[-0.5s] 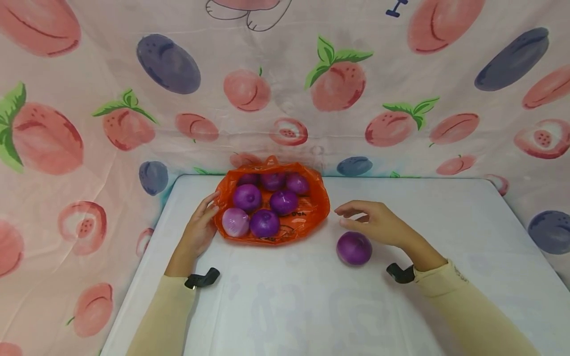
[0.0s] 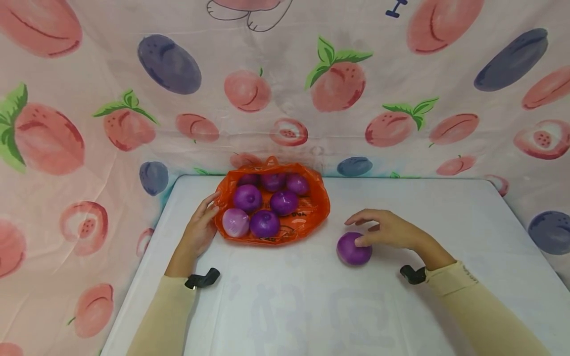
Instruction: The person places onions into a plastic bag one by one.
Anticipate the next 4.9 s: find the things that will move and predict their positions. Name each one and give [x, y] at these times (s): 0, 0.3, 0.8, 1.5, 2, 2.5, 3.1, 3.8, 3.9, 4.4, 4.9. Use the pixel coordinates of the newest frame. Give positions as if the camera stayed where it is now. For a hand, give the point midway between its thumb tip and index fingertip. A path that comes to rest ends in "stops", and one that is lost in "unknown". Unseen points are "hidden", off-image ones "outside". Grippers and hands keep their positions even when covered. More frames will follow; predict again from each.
purple onion: [354, 249] [354, 249] [353, 250] [352, 250] [343, 239] [331, 234] [310, 221] [299, 215] [298, 215] stops
right hand: [352, 232] [356, 238] [355, 242] [351, 240] [342, 230] [330, 225] [310, 212] [297, 205] [296, 205] stops

